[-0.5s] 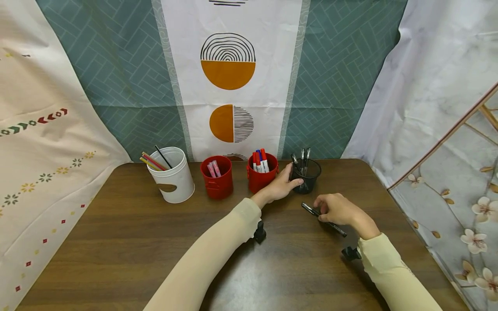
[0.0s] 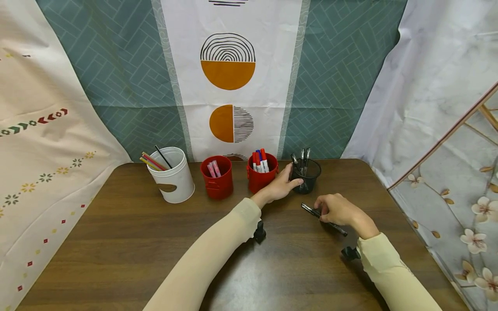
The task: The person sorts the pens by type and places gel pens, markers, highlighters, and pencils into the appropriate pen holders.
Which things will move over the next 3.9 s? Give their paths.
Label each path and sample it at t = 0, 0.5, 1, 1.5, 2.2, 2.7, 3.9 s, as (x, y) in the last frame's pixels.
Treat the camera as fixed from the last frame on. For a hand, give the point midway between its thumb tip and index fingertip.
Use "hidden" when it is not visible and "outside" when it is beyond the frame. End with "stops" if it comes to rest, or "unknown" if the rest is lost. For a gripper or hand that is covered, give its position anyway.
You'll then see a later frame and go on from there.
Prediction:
black gel pen: (324, 219) (329, 209) (332, 197) (333, 171) (336, 155) (329, 150) (317, 157)
right hand: (316, 215) (322, 206) (327, 193) (330, 168) (335, 152) (329, 147) (316, 155)

